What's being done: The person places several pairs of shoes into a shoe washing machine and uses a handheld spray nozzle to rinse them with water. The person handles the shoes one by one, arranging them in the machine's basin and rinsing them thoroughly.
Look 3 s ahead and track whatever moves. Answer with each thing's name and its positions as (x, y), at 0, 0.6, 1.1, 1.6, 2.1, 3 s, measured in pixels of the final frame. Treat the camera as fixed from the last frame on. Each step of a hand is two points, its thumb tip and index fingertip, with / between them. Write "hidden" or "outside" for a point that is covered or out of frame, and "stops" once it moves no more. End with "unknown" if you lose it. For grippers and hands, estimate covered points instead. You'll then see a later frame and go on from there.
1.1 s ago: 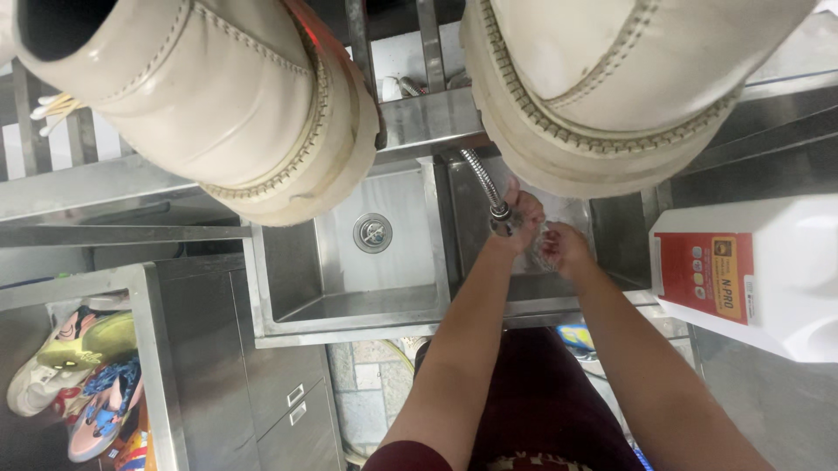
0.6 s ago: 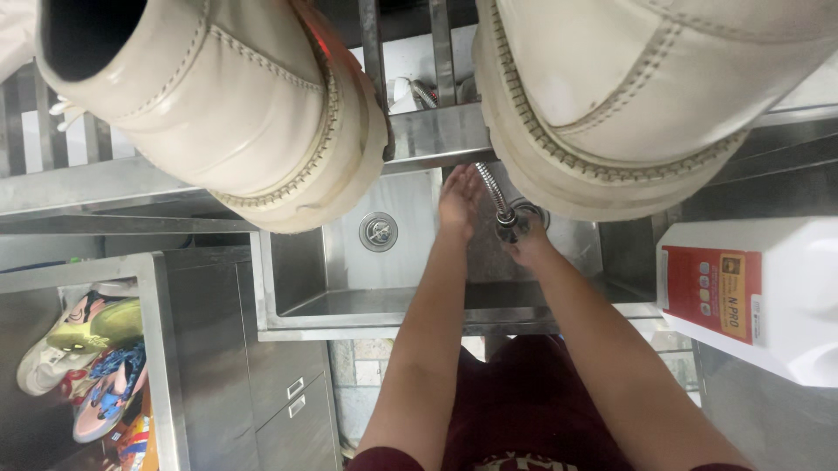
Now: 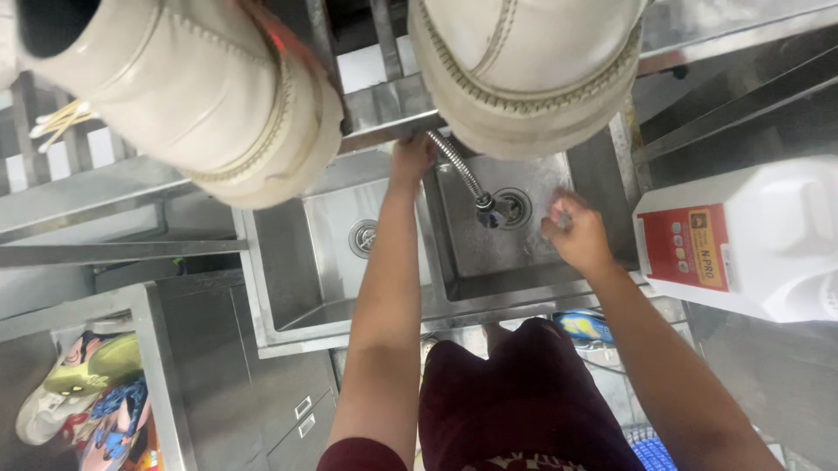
left hand: (425, 126)/(433, 135) (427, 347)/(411, 333) outside outside outside outside
right hand: (539, 223)/(557, 198) (506, 375)/(531, 347) outside/(549, 425) outside/(584, 459) outside/(538, 422) outside

